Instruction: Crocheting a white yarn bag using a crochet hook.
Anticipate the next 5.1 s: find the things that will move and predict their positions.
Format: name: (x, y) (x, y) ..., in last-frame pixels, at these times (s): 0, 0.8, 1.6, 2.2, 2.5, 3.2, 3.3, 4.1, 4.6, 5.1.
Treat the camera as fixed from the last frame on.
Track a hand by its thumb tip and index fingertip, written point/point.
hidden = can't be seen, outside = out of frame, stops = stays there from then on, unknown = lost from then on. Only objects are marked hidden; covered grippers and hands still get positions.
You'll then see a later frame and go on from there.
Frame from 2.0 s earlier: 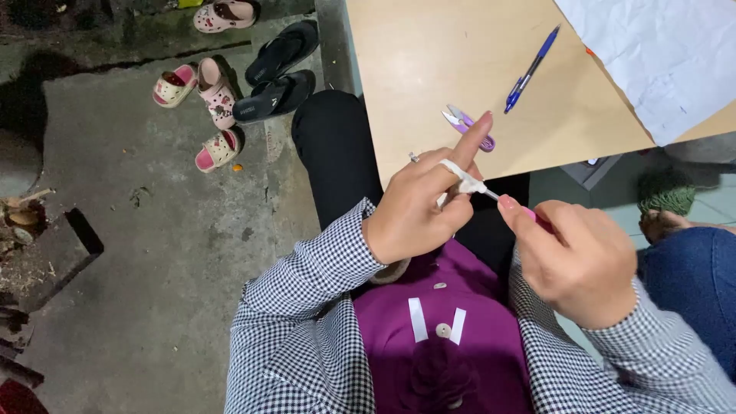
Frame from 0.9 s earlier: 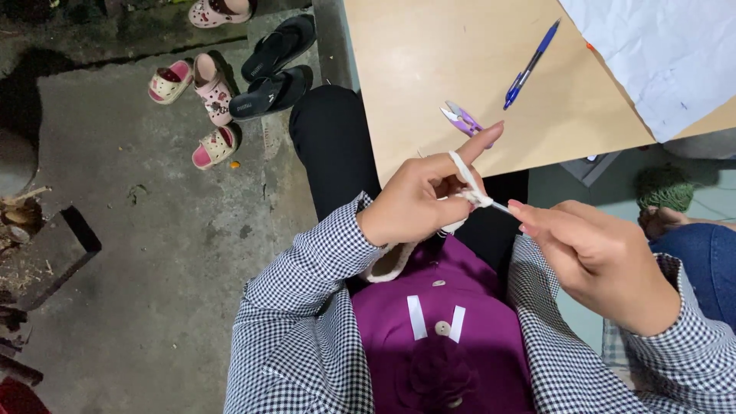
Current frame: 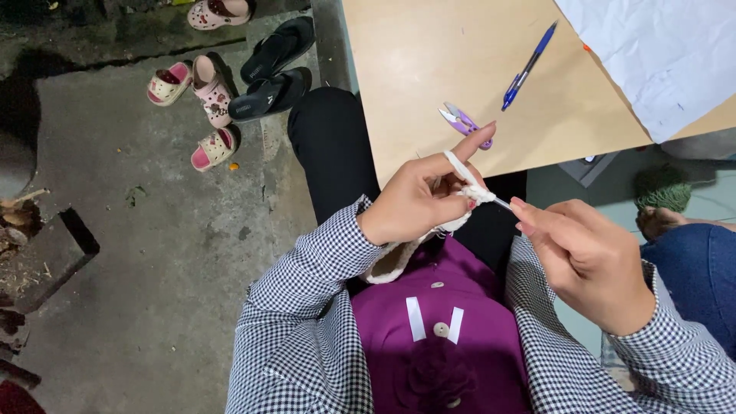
pink-handled crochet hook: (515, 210) (513, 218) (508, 187) (536, 207) (537, 207) (476, 187) (475, 179) (468, 175) (469, 178) (474, 187)
white crocheted yarn bag: (431, 233) (428, 232) (426, 231) (458, 206) (457, 199) (415, 226) (411, 224) (407, 226) (412, 229) (412, 234)
left hand: (465, 209)/(483, 193) (468, 207)/(484, 186) (463, 198)/(487, 168) (472, 206)/(487, 187) (479, 208)/(492, 173) (417, 138)/(440, 151) (401, 138)/(411, 157) (406, 186)/(411, 172) (441, 178)/(437, 128) (433, 194)/(440, 152)
right hand: (535, 235)/(518, 203) (518, 218)/(504, 200) (514, 197)/(491, 167) (542, 224)/(503, 189) (542, 224)/(508, 175) (479, 191)/(466, 166) (475, 179)/(466, 151) (473, 181)/(458, 153) (473, 177)/(461, 159) (504, 201)/(460, 186)

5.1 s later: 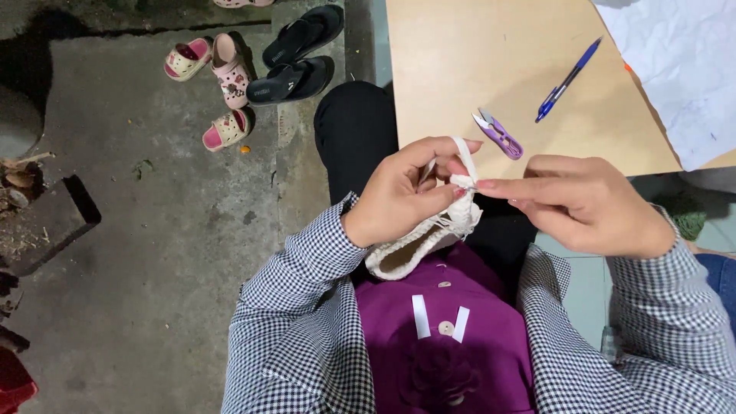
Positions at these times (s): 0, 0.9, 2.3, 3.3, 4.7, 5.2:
pink-handled crochet hook: (497, 191) (490, 209) (490, 197) (532, 223) (535, 215) (535, 215)
white crocheted yarn bag: (430, 233) (446, 234) (454, 204) (437, 240) (456, 235) (452, 239)
left hand: (456, 195)/(467, 153) (462, 210)/(479, 169) (473, 193)/(478, 141) (478, 200)/(505, 167) (487, 219)/(512, 168) (483, 226)/(504, 197)
right hand: (526, 208)/(483, 190) (530, 231)/(487, 195) (495, 203)/(492, 188) (543, 229)/(522, 220) (544, 219)/(529, 190) (542, 228)/(546, 198)

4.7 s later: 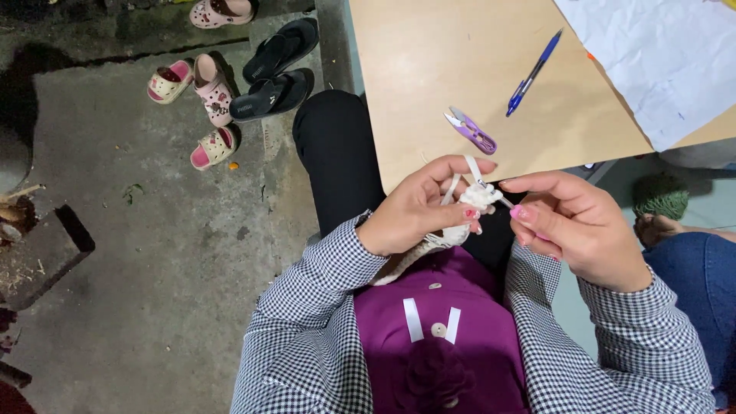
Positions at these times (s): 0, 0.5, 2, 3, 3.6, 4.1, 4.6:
pink-handled crochet hook: (515, 210) (517, 210) (480, 226) (499, 189) (498, 194) (511, 210) (488, 194)
white crocheted yarn bag: (440, 236) (437, 241) (453, 213) (439, 233) (436, 237) (452, 229) (455, 208)
left hand: (469, 218)/(489, 166) (466, 225)/(484, 194) (467, 209)/(471, 172) (459, 205)/(477, 155) (456, 205)/(483, 170) (467, 216)/(483, 159) (475, 193)/(459, 133)
right hand: (524, 214)/(507, 186) (524, 223)/(525, 193) (481, 227)/(485, 237) (512, 193)/(499, 162) (506, 201)/(486, 187) (522, 223)/(502, 195) (491, 198)/(493, 178)

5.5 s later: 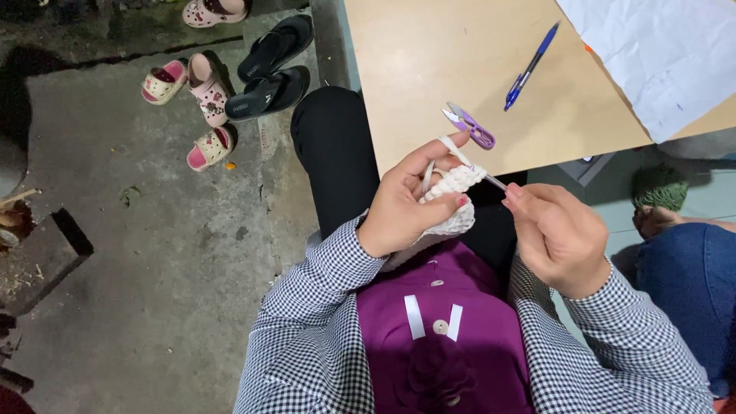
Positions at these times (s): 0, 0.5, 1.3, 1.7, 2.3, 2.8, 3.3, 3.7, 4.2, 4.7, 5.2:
pink-handled crochet hook: (507, 190) (510, 187) (505, 188) (503, 185) (494, 115) (501, 102) (507, 121) (499, 142) (499, 174) (515, 187) (523, 199)
white crocheted yarn bag: (443, 216) (439, 219) (438, 218) (438, 217) (428, 214) (433, 211) (443, 210) (451, 209) (446, 214) (443, 219) (447, 229)
left hand: (458, 207)/(461, 143) (390, 149)/(456, 139) (386, 144)/(458, 133) (434, 188)/(454, 135) (445, 126)/(461, 71) (452, 151)/(445, 58) (466, 164)/(454, 72) (449, 161)/(464, 110) (467, 189)/(432, 60) (459, 195)/(445, 66) (457, 211)/(470, 90)
right hand: (516, 202)/(514, 191) (517, 200)/(516, 189) (511, 200)/(509, 191) (507, 198)/(507, 189) (501, 125)/(488, 100) (505, 115)/(494, 87) (516, 130)/(491, 99) (505, 157)/(489, 125) (507, 185)/(485, 152) (528, 195)/(520, 184) (538, 210)/(527, 195)

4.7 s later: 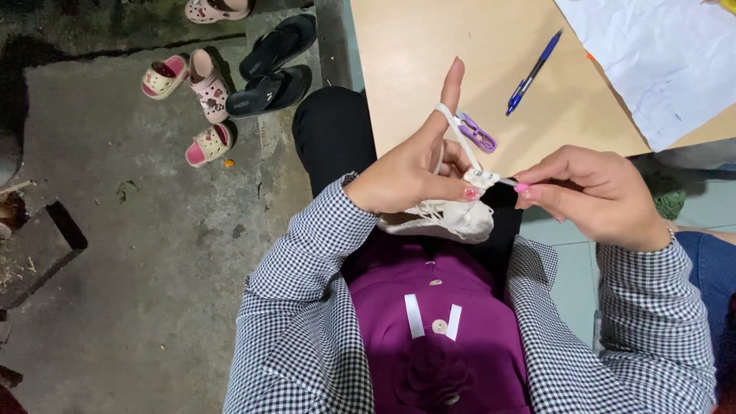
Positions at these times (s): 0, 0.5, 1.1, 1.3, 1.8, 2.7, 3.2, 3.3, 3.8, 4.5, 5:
pink-handled crochet hook: (521, 187) (528, 200) (528, 210) (535, 220) (517, 181) (542, 197) (551, 203) (546, 201) (526, 189) (506, 177) (452, 229)
white crocheted yarn bag: (449, 217) (452, 228) (449, 230) (449, 231) (481, 191) (485, 199) (486, 198) (483, 197) (469, 201) (459, 206) (436, 210)
left hand: (465, 194)/(456, 64) (463, 210)/(479, 89) (467, 212)/(494, 110) (464, 215)/(505, 131) (490, 204)/(509, 148) (487, 189)/(478, 183) (472, 233)/(479, 237) (464, 242)/(467, 248) (404, 209)/(419, 222) (462, 185)/(471, 124) (396, 219)/(412, 193)
right hand: (533, 196)/(526, 185) (542, 212)/(533, 196) (543, 218)/(538, 214) (548, 235)/(536, 220) (522, 193)/(516, 177) (485, 203)/(510, 152) (514, 180)/(526, 177) (512, 183)/(522, 176) (493, 192)/(493, 175) (479, 186)/(479, 165) (467, 245)/(451, 215)

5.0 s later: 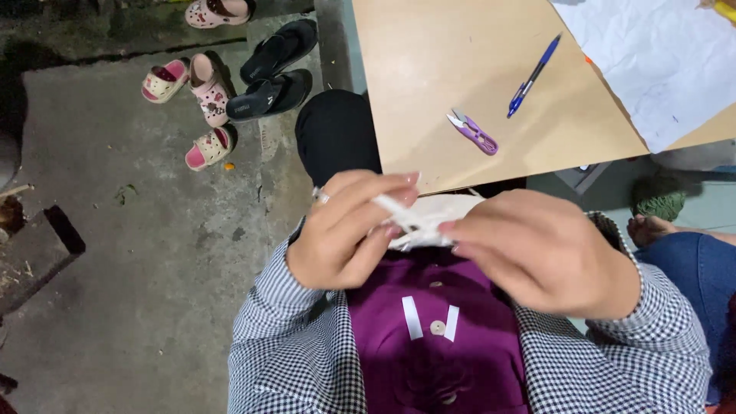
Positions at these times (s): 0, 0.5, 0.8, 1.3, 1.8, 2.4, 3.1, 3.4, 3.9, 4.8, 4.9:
pink-handled crochet hook: (449, 238) (454, 193) (472, 198) (475, 204) (475, 209) (479, 208) (474, 217) (475, 201) (492, 206) (492, 176) (499, 168)
white crocheted yarn bag: (432, 219) (405, 240) (403, 238) (416, 223) (415, 224) (413, 223) (366, 220) (404, 222) (416, 227) (428, 221) (425, 221)
left hand: (394, 227)/(409, 202) (425, 201)/(425, 156) (454, 204)/(449, 157) (459, 216)/(455, 168) (456, 220)/(462, 173) (453, 211)/(456, 160) (459, 212)/(470, 191) (457, 207)/(450, 148) (456, 216)/(455, 158) (462, 212)/(463, 207) (461, 204)/(458, 200)
right hand: (464, 254)/(448, 225) (455, 205)/(445, 185) (476, 204)/(466, 191) (479, 210)/(467, 193) (485, 216)/(466, 197) (484, 213)/(474, 181) (482, 215)/(469, 183) (475, 206)/(499, 180) (511, 209)/(491, 203) (487, 180)/(486, 201) (492, 170)/(489, 189)

